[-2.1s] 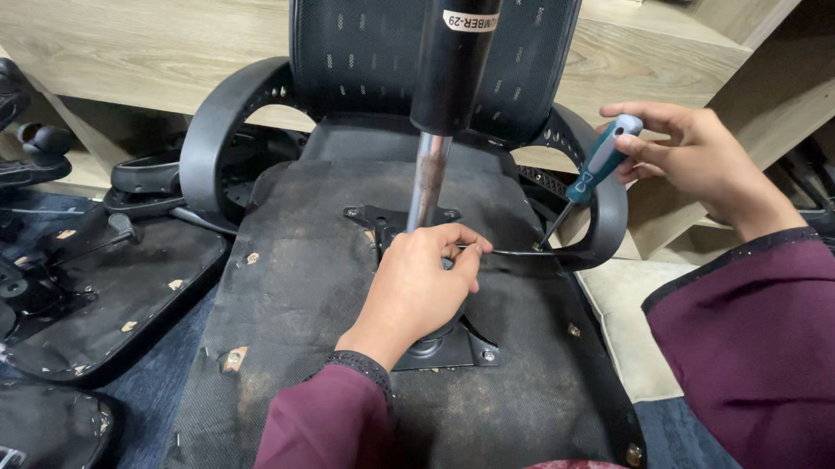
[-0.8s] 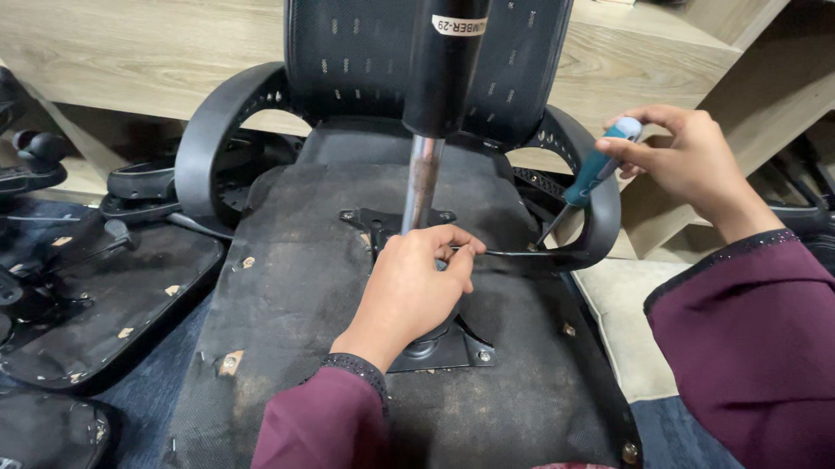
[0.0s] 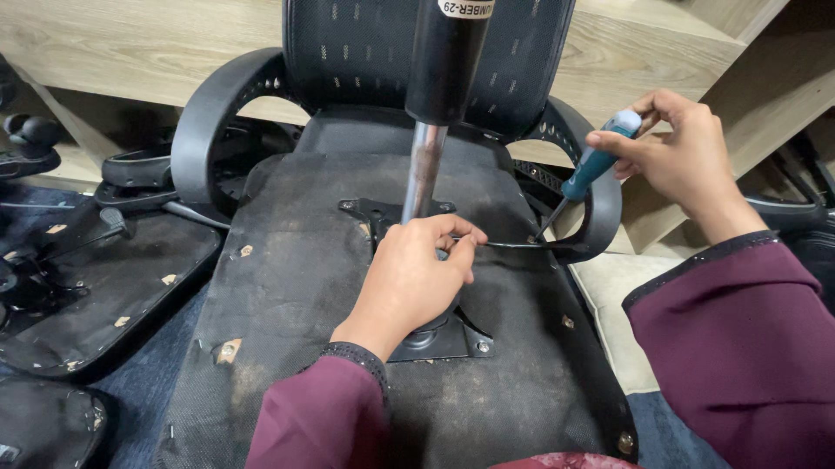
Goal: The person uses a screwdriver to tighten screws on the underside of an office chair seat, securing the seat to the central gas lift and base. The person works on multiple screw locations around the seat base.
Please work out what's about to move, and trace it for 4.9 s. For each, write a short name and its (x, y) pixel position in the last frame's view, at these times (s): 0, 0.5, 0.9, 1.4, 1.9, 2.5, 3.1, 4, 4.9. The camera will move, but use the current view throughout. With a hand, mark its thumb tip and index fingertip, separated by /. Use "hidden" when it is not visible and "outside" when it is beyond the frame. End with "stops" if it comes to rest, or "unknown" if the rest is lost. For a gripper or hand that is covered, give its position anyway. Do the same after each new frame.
left hand: (467, 240)/(479, 239) (468, 240)/(479, 239) (469, 240)/(479, 240) (473, 245)/(479, 239) (478, 278)/(467, 253) (476, 278)/(458, 264) stops
right hand: (598, 139)/(622, 131) (612, 135)/(606, 113) (614, 136)/(612, 112) (604, 130)/(614, 115) (618, 137)/(612, 105) (614, 138)/(633, 117) (610, 140)/(609, 118) (621, 136)/(610, 118) (602, 141)/(638, 134)

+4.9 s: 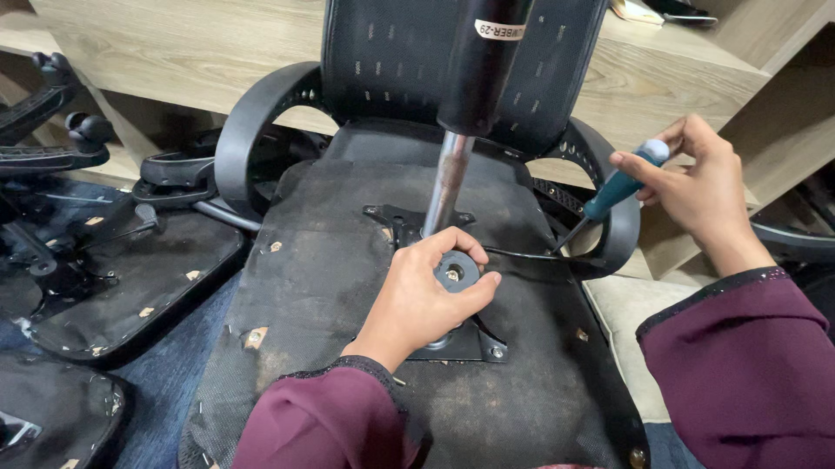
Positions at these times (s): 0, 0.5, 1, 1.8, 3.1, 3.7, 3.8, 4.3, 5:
teal-handled screwdriver: (604, 201) (599, 194) (598, 195) (670, 216) (589, 366) (677, 350) (685, 351) (657, 351) (565, 382)
small metal screw: (398, 380) (398, 380) (398, 380) hidden (397, 392) (406, 382) (414, 380) (406, 373) (449, 421)
left hand: (496, 280)/(477, 266) (495, 278)/(476, 265) (495, 279)/(478, 267) (449, 334)/(410, 265) (391, 381)/(383, 372) (406, 370)/(409, 347) (408, 365)/(415, 340) (400, 350)/(413, 330) (447, 390)/(447, 377)
right hand: (620, 158)/(657, 152) (630, 158)/(625, 131) (613, 153)/(646, 147) (730, 165)/(715, 181) (559, 313)/(555, 303) (680, 294)/(661, 293) (674, 295)/(650, 294) (632, 301)/(604, 298) (562, 313)/(515, 321)

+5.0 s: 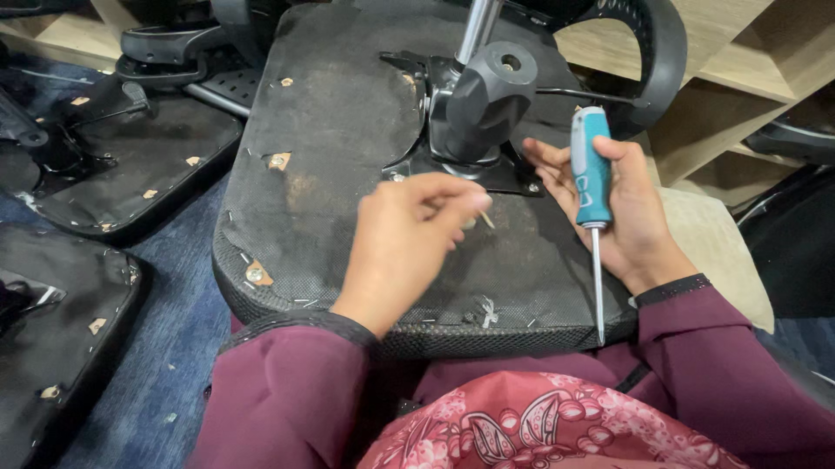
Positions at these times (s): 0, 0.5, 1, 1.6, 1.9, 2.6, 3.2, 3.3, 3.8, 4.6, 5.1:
teal-handled screwdriver: (594, 212) (568, 205) (572, 89) outside outside outside outside outside outside outside outside
small metal screw: (485, 218) (379, 108) (261, 65) (269, 60) (267, 54) (267, 58) (271, 65) stops
left hand: (479, 202)/(476, 197) (370, 108)/(366, 97) (259, 67)/(255, 55) (265, 65)/(267, 54) (268, 68)/(264, 54) (268, 70)/(265, 59) (267, 73)/(273, 68) (265, 73)/(272, 64) (270, 72)/(270, 59) (274, 74)/(273, 68) (274, 76)/(274, 72)
right hand: (601, 138)/(546, 155) (556, 141)/(531, 160) (558, 12)/(535, 48) outside outside outside outside outside outside outside outside

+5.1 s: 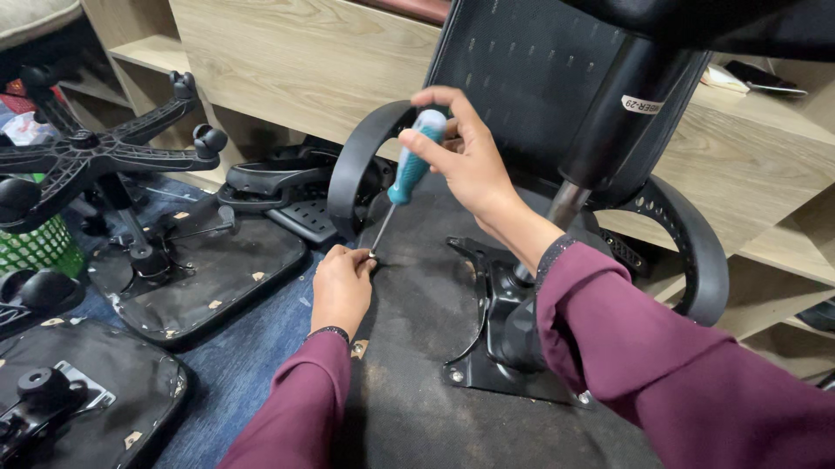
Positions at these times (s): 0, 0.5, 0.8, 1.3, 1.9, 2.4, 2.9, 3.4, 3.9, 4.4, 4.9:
right hand: (406, 136)/(410, 106) (411, 134)/(407, 97) (404, 139)/(405, 102) (403, 145)/(405, 103) (407, 147)/(404, 101) (411, 143)/(407, 103) (408, 150)/(411, 100) (418, 153)/(416, 109) (405, 153)/(409, 122) stops

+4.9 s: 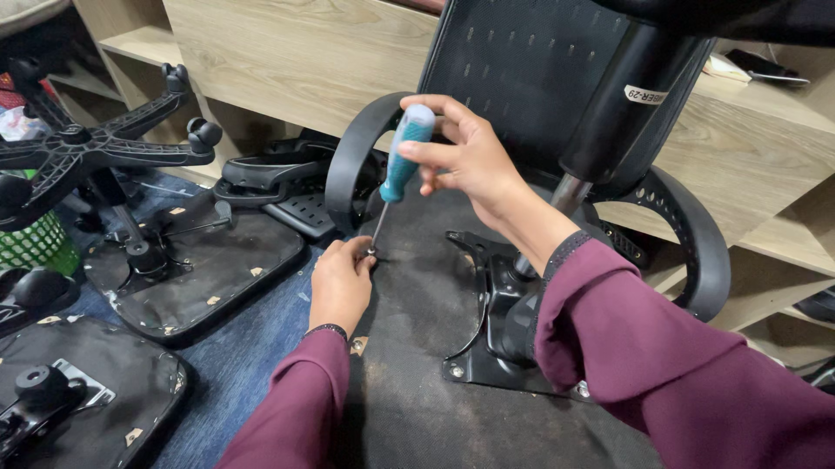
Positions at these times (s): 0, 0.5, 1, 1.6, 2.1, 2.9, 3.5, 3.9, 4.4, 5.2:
small metal washer: hidden hidden (445, 343) (446, 363) stops
left hand: (370, 257)/(368, 241) (358, 251)/(344, 232) (442, 328)/(443, 323) (426, 292)/(421, 290) (380, 259)/(360, 236) (385, 265)/(370, 233) (380, 265)/(370, 230) (377, 266)/(368, 228) (372, 267)/(369, 228) (370, 272)/(372, 226)
right hand: (403, 149)/(403, 108) (401, 153)/(401, 127) (417, 150)/(411, 119) (419, 156)/(415, 128) (420, 144)/(414, 117) (402, 149)/(406, 113) (399, 161)/(404, 114) (403, 155)/(405, 118) (402, 147)/(409, 120) (398, 161)/(408, 135)

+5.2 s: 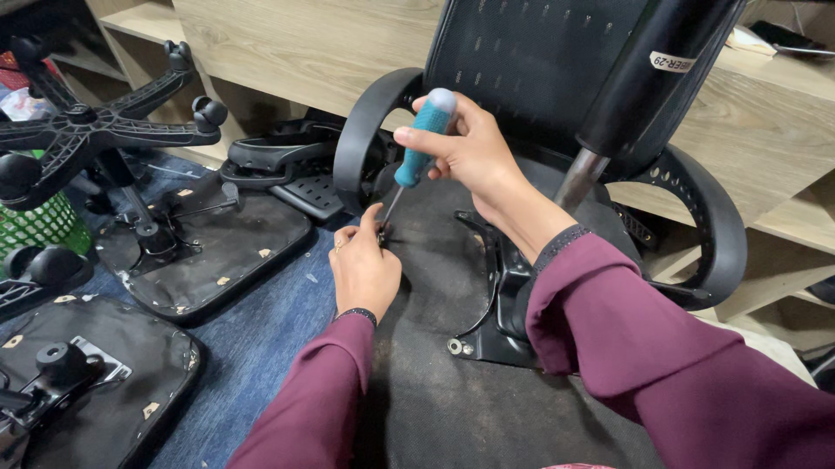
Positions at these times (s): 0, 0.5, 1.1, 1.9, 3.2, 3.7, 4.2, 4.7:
left hand: (375, 255)/(377, 207) (372, 250)/(371, 205) (367, 249)/(359, 209) (367, 253)/(368, 212) (369, 255)/(370, 212) (367, 253)/(365, 210) (419, 178)/(368, 130) (425, 168)/(396, 107)
right hand: (405, 138)/(415, 111) (418, 135)/(421, 98) (411, 132)/(417, 105) (404, 130)/(407, 96) (405, 131)/(408, 100) (404, 139)/(421, 85) (410, 128)/(405, 80) (396, 131)/(399, 96)

